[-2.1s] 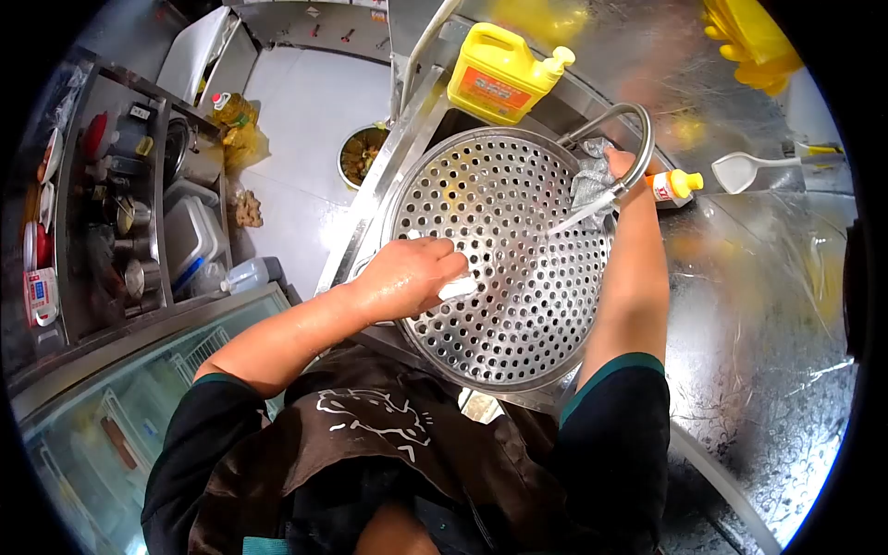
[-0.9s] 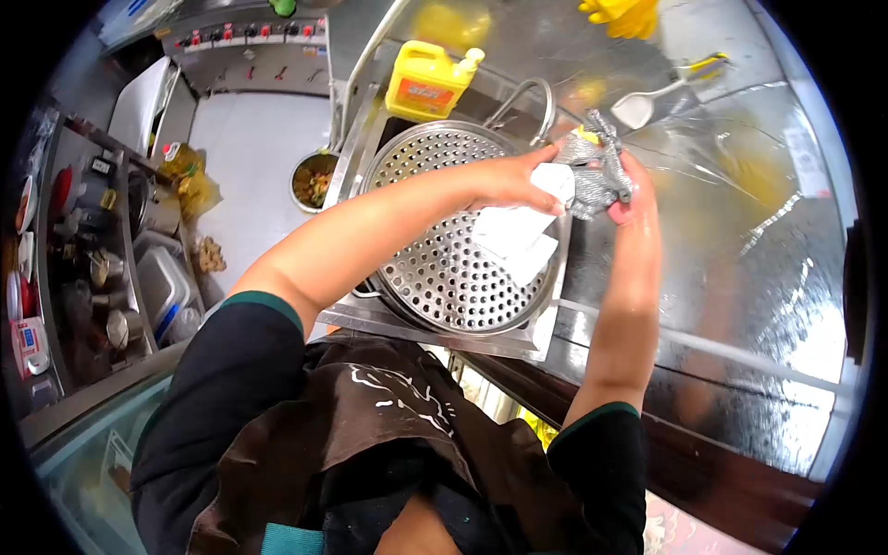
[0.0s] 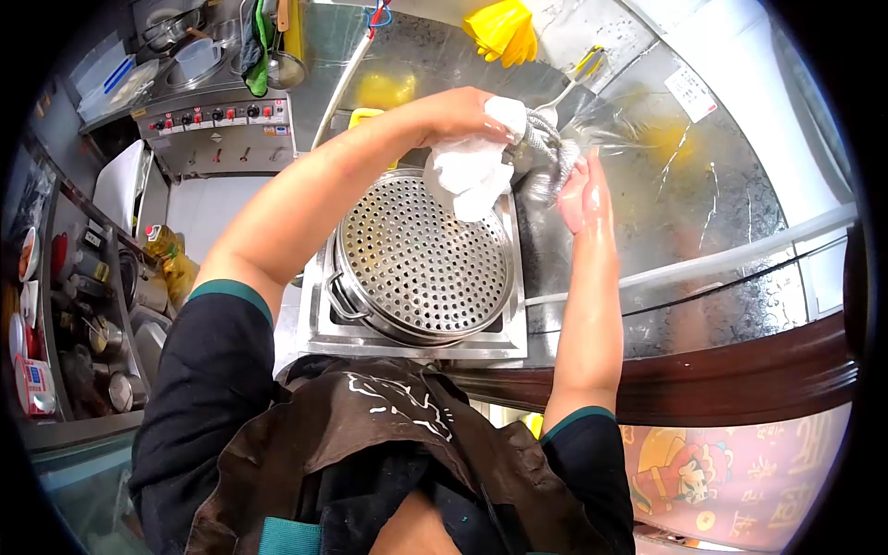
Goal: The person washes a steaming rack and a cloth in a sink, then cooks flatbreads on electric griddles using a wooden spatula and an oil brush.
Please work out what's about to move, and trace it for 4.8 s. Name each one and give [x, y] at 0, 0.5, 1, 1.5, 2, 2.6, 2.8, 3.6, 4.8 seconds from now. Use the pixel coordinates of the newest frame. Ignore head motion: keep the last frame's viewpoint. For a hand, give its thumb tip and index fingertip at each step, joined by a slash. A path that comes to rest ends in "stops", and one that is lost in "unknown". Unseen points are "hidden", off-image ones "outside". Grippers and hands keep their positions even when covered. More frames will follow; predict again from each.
white steamer cloth: [472, 166] [450, 187] [483, 193] [476, 194] [487, 206] [505, 212] [509, 236] [382, 199] [408, 263]
grey scouring cloth: [547, 155] [534, 150] [538, 178] [546, 177] [567, 159] [551, 172] [566, 207] [516, 316] [504, 301]
left hand: [514, 138]/[513, 131] [484, 165]/[483, 153] [515, 168]/[518, 158] [514, 167]/[518, 157] [525, 174]/[526, 167] [534, 169]/[541, 171] [539, 194]/[542, 192] [428, 169]/[429, 168] [400, 223]/[385, 216]
right hand: [585, 151]/[566, 145] [572, 152]/[570, 141] [559, 168]/[563, 134] [569, 170]/[571, 144] [614, 159]/[602, 152] [535, 203]/[550, 175] [552, 225]/[556, 203] [505, 332]/[519, 320] [506, 203]/[507, 201]

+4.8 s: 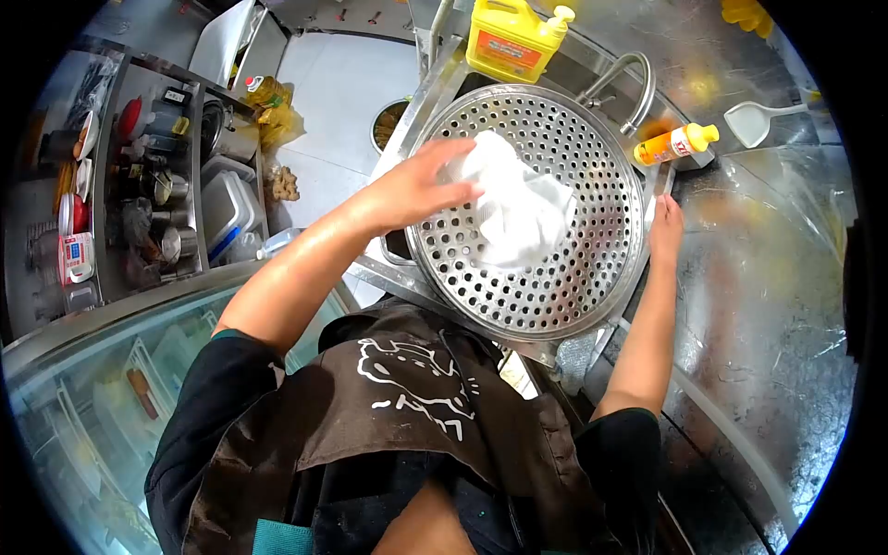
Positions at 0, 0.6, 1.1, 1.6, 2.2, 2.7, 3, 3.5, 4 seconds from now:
perforated steel steamer rack: [524, 211] [522, 208] [477, 214] [476, 211] [421, 161] [278, 75] [220, 38] outside outside
left hand: [480, 186]/[473, 157] [398, 226]/[397, 221] [345, 207]/[347, 205] [357, 198]/[361, 195] [320, 134]/[325, 132] [219, 72]/[224, 68] [177, 53]/[188, 48] [178, 59]/[189, 48] [173, 46]/[171, 44]
right hand: [660, 197]/[663, 193] [643, 187]/[639, 187] [621, 232]/[601, 222] [556, 311]/[552, 302] [493, 302]/[491, 297] [340, 184]/[352, 174] [257, 90]/[266, 86] outside outside

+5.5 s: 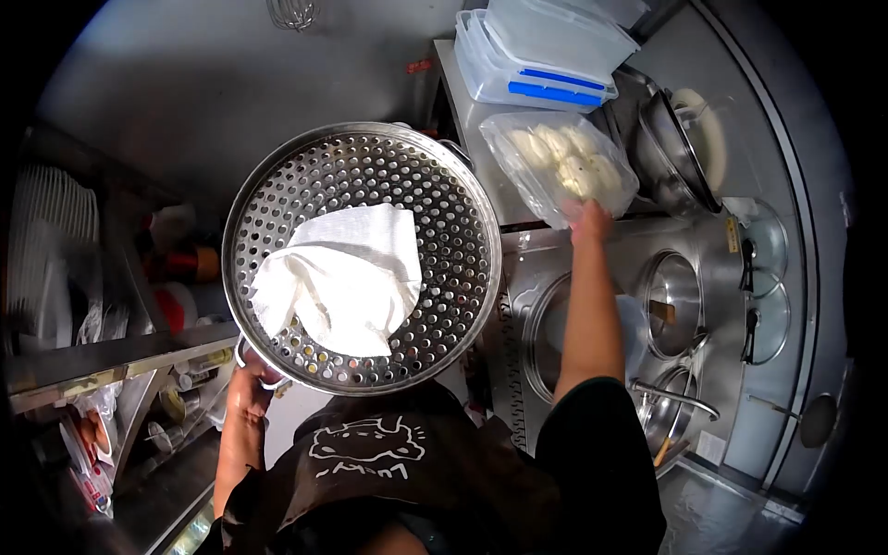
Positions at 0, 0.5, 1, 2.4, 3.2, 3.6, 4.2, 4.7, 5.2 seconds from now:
perforated steel steamer rack: [362, 258] [432, 213] [531, 178] hidden [575, 199] stops
clear plastic container of buns: [559, 165] [640, 216] [652, 245] [611, 225] [573, 296] [559, 309] [562, 348] [596, 386] [614, 354]
left hand: [265, 371]/[270, 344] [312, 309]/[317, 282] [443, 216]/[447, 215] [515, 265]/[555, 233] [472, 331]/[523, 304] [454, 340]/[510, 316] [456, 376]/[512, 353] [537, 388]/[562, 380] [568, 361]/[579, 353]
right hand: [584, 198]/[585, 194] [676, 285]/[673, 281] [669, 318]/[672, 310] [612, 322]/[600, 313] [589, 351]/[610, 324] [603, 305]/[614, 271] [637, 426]/[628, 391] [608, 427]/[608, 411] [622, 399]/[615, 390]

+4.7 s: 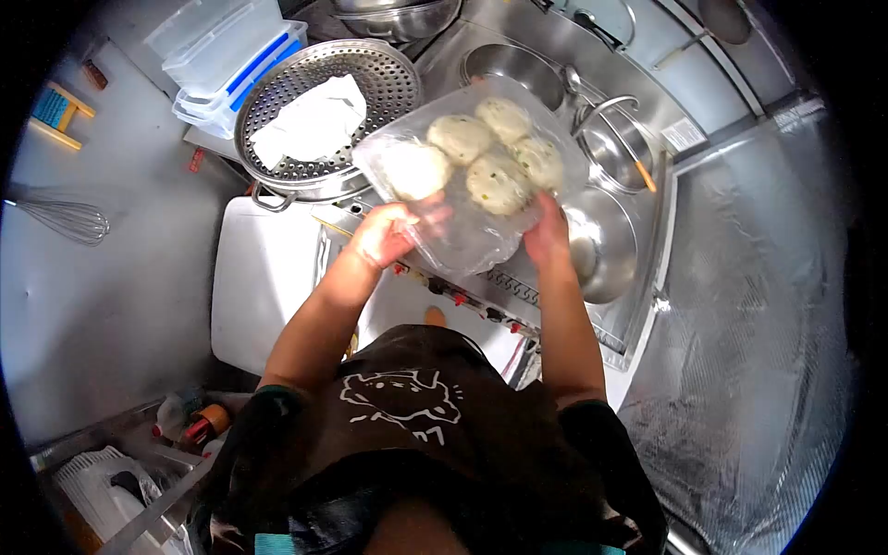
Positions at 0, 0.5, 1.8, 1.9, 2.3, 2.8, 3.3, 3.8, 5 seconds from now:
clear plastic container of buns: [472, 173] [482, 149] stops
left hand: [410, 219]/[437, 198] [441, 186]/[454, 175] [396, 235]/[399, 230] [382, 226]/[389, 224] [370, 191]/[377, 176] [507, 318]/[523, 297] [488, 439]/[506, 430] [484, 517]/[499, 511] outside
right hand: [541, 190]/[532, 183] [542, 167]/[536, 171] [576, 159]/[571, 151] [596, 133]/[585, 120] [720, 487]/[732, 309] unknown

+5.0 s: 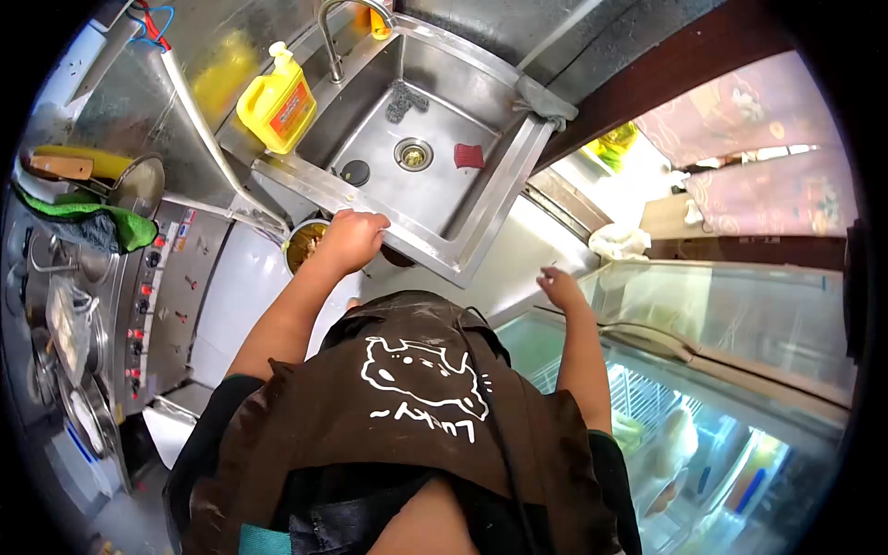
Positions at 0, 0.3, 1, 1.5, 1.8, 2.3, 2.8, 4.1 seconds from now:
grey scouring cloth: [544, 103] [544, 103] [522, 96] [540, 103] [540, 103] [540, 103] [540, 103] hidden
pink printed door curtain panel: [728, 114] [728, 114] [728, 114] [728, 114] [728, 114] [728, 114] [728, 114] [653, 29]
pink printed door curtain panel: [770, 194] [770, 194] [770, 194] [770, 194] [770, 194] [770, 194] [783, 193] [778, 252]
left hand: [379, 233]/[383, 228] [394, 219]/[396, 207] [456, 213]/[444, 199] [412, 137]/[390, 131] [511, 147]/[488, 134] [667, 162]/[661, 147] [702, 154]/[701, 142] [745, 45]/[744, 43]
right hand: [538, 279]/[543, 268] [563, 192]/[566, 169] [544, 111]/[529, 101] [581, 158]/[574, 149] [612, 204]/[609, 199] [667, 201]/[664, 201] [732, 180]/[730, 176] [816, 225]/[815, 217]

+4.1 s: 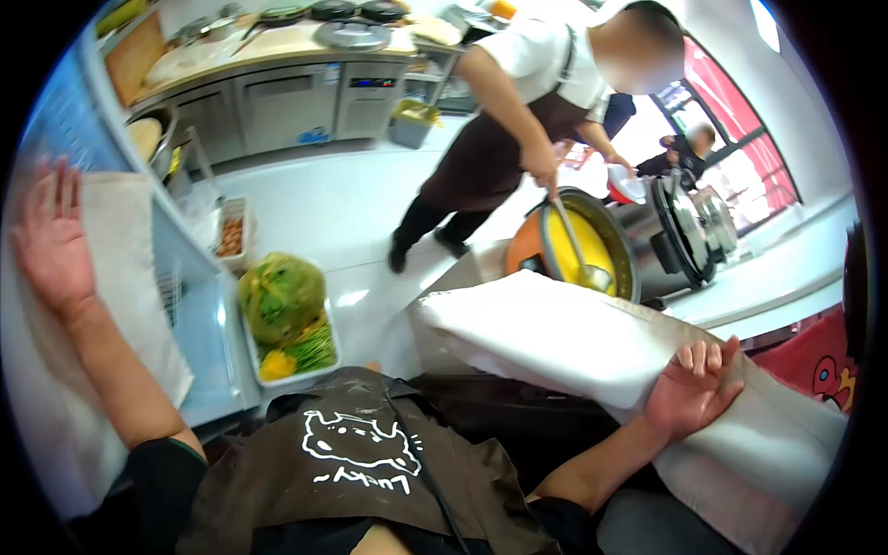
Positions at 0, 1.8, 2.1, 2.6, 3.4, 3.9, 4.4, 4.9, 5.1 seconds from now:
round steel lid with black handle: [352, 35] [352, 35] [352, 35] [352, 35] [354, 36] [460, 11] [402, 34] [371, 31] [367, 33]
left hand: [20, 224]/[42, 169] [391, 107]/[382, 102] [375, 122]/[365, 120] [337, 84]/[332, 87] [273, 71]/[264, 75] [279, 60]/[274, 63] [323, 32]/[323, 42] [339, 29]/[341, 32] [337, 26]/[338, 30]
right hand: [734, 388]/[731, 334] [666, 212]/[656, 198] [567, 128]/[562, 127] [455, 108]/[463, 113] [365, 27]/[359, 22] [467, 8]/[466, 8] [403, 29]/[400, 30] [378, 33]/[373, 35] [388, 45]/[383, 49]

